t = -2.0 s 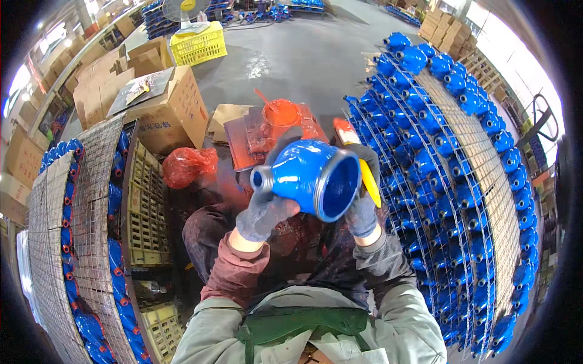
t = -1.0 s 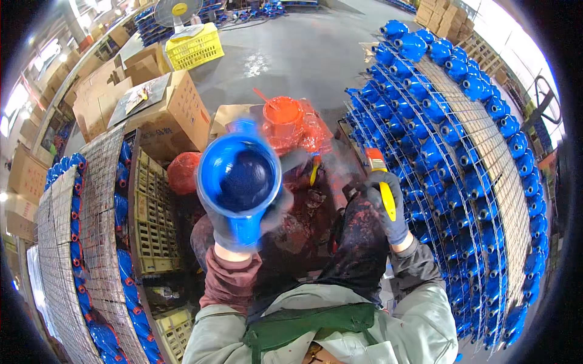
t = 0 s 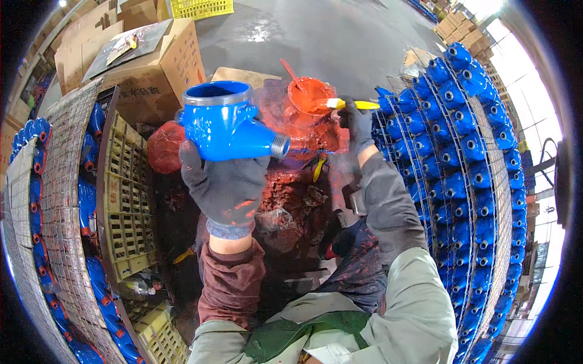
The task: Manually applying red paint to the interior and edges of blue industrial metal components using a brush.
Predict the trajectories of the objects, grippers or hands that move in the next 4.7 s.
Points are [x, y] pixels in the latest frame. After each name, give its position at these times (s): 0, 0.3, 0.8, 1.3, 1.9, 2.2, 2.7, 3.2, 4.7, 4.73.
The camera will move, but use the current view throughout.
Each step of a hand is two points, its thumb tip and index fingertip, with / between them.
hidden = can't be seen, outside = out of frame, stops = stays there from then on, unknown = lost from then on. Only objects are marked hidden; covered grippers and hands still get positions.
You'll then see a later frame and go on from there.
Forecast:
blue metal valve housing: [226, 126] [253, 129] [333, 172] [332, 173] [322, 168] [320, 169] [321, 188] [343, 235] [321, 171] [323, 167]
yellow-handled paintbrush: [344, 105] [361, 117] [424, 171] [417, 183] [414, 177] [410, 170] [388, 147] [387, 154] [348, 140] [351, 139]
left hand: [176, 149]/[212, 108] [211, 150]/[244, 110] [337, 207]/[317, 157] [336, 205]/[323, 159] [316, 179]/[302, 155] [279, 156]/[327, 152] [272, 168]/[347, 178] [313, 196]/[367, 221] [284, 154]/[345, 157] [288, 156]/[343, 156]
right hand: [348, 99]/[342, 101] [367, 112]/[360, 114] [446, 165]/[420, 169] [420, 183]/[407, 170] [424, 183]/[411, 167] [418, 170]/[411, 162] [403, 144]/[383, 128] [399, 149]/[385, 132] [358, 133]/[343, 127] [363, 132]/[347, 126]

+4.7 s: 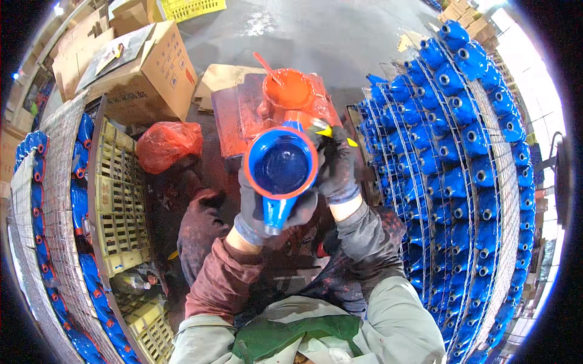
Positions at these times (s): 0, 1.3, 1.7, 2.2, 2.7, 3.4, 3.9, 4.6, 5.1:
blue metal valve housing: [281, 167] [298, 189] [283, 191] [264, 160] [278, 173] [278, 183] [296, 185] [281, 173] [281, 159]
yellow-handled paintbrush: [328, 133] [363, 136] [360, 150] [356, 164] [374, 220] [371, 181] [394, 192] [397, 160] [376, 162]
left hand: [239, 157]/[305, 154] [271, 172]/[295, 157] [286, 170]/[324, 182] [217, 153]/[279, 141] [257, 193]/[272, 145] [235, 189]/[279, 151] [307, 210]/[280, 155] [263, 162]/[270, 141] [245, 137]/[280, 131]
right hand: [341, 125]/[324, 118] [373, 129]/[360, 124] [325, 131]/[296, 132] [362, 157]/[349, 150] [371, 231]/[381, 206] [381, 187]/[370, 171] [405, 200]/[399, 177] [389, 158]/[393, 150] [385, 156]/[373, 157]

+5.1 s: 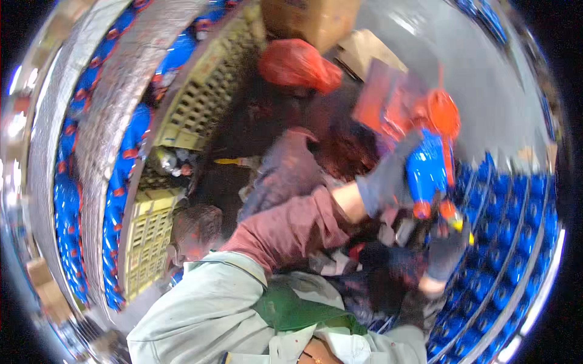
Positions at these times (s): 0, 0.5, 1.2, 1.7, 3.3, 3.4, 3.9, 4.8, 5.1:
blue metal valve housing: [429, 169] [416, 164] [77, 151] [77, 151] [70, 162] stops
yellow-handled paintbrush: [456, 222] [469, 211] [468, 211] [469, 208] [492, 211] [489, 215] [492, 228] [489, 223] [489, 220]
stained rag: hidden hidden [251, 197] [251, 197] [251, 197] [251, 197] [251, 197] [245, 189] [250, 210]
left hand: [415, 128]/[438, 147] [412, 161]/[425, 124] [84, 142]/[65, 132] [82, 137]/[64, 132] [250, 181]/[245, 174] [262, 177]/[256, 170] [234, 204]/[230, 200] [250, 183]/[250, 173] [273, 224]/[276, 213]
right hand: [466, 223]/[457, 216] [475, 220]/[468, 214] [473, 216]/[466, 212] [474, 217]/[465, 212] [493, 217]/[490, 206] [492, 223]/[490, 208] [497, 237]/[493, 225] [496, 232]/[492, 214] [494, 233]/[491, 213]

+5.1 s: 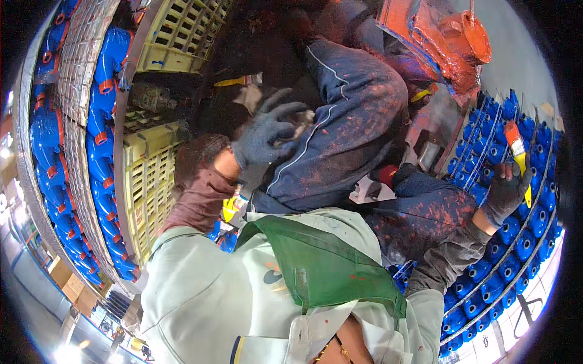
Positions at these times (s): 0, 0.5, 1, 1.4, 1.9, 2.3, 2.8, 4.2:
yellow-handled paintbrush: [520, 159] [520, 164] [519, 158] [519, 161] [519, 162] [519, 160] [511, 137] [498, 115]
stained rag: [273, 114] [240, 103] [260, 122] [225, 100] [235, 99] [264, 121] [239, 128] [122, 237]
small plastic bottle: [275, 149] [275, 149] [284, 164] [254, 126] [271, 140] [271, 91] [284, 114] hidden
left hand: [293, 141]/[296, 128] [249, 93]/[247, 80] [266, 139]/[268, 124] [262, 112]/[265, 96] [274, 104]/[276, 97] [248, 97]/[247, 92] [286, 125]/[284, 110] [62, 197]/[54, 185]
right hand: [525, 175]/[522, 153] [525, 173]/[521, 162] [524, 166]/[520, 148] [526, 171]/[520, 156] [524, 172]/[520, 152] [523, 172]/[519, 156] [516, 144]/[511, 127] [499, 118]/[490, 118]

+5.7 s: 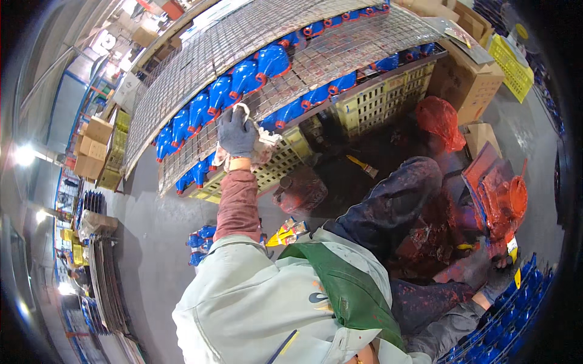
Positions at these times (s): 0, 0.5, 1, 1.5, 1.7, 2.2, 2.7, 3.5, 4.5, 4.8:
yellow-handled paintbrush: [514, 258] [515, 259] [515, 250] hidden hidden hidden hidden [521, 249] [523, 237] [536, 244]
stained rag: [255, 144] [254, 145] [282, 157] hidden hidden hidden hidden hidden hidden hidden
blue metal valve housing: hidden hidden hidden hidden hidden hidden hidden [493, 160] [500, 147] [505, 200]
left hand: [247, 122]/[241, 108] [248, 120]/[242, 108] [321, 133]/[318, 119] [431, 159]/[436, 148] [454, 220]/[462, 213] [429, 246]/[432, 242] [461, 291]/[479, 283] [485, 120]/[500, 137] [494, 142]/[496, 137] [492, 222]/[509, 169]
right hand: [516, 257]/[509, 261] [518, 254]/[509, 260] [515, 253]/[514, 248] unknown

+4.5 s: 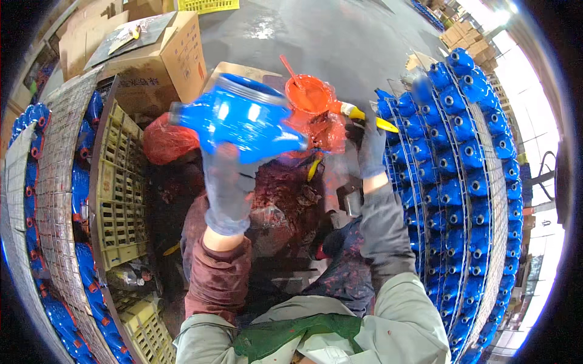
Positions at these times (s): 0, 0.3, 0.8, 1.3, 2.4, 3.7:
yellow-handled paintbrush: [361, 115] [398, 131] [414, 173] [410, 173] [404, 154] [388, 135]
blue metal valve housing: [240, 120] [311, 159] [318, 176] [320, 166] [305, 170] [326, 165]
left hand: [222, 145]/[225, 110] [323, 199]/[280, 131] [325, 204]/[313, 153] [335, 203]/[298, 135] [266, 147]/[339, 159] [338, 174]/[306, 141]
right hand: [368, 110]/[357, 113] [399, 129]/[391, 118] [430, 183]/[416, 162] [426, 177]/[414, 163] [420, 157]/[403, 146] [387, 131]/[387, 123]

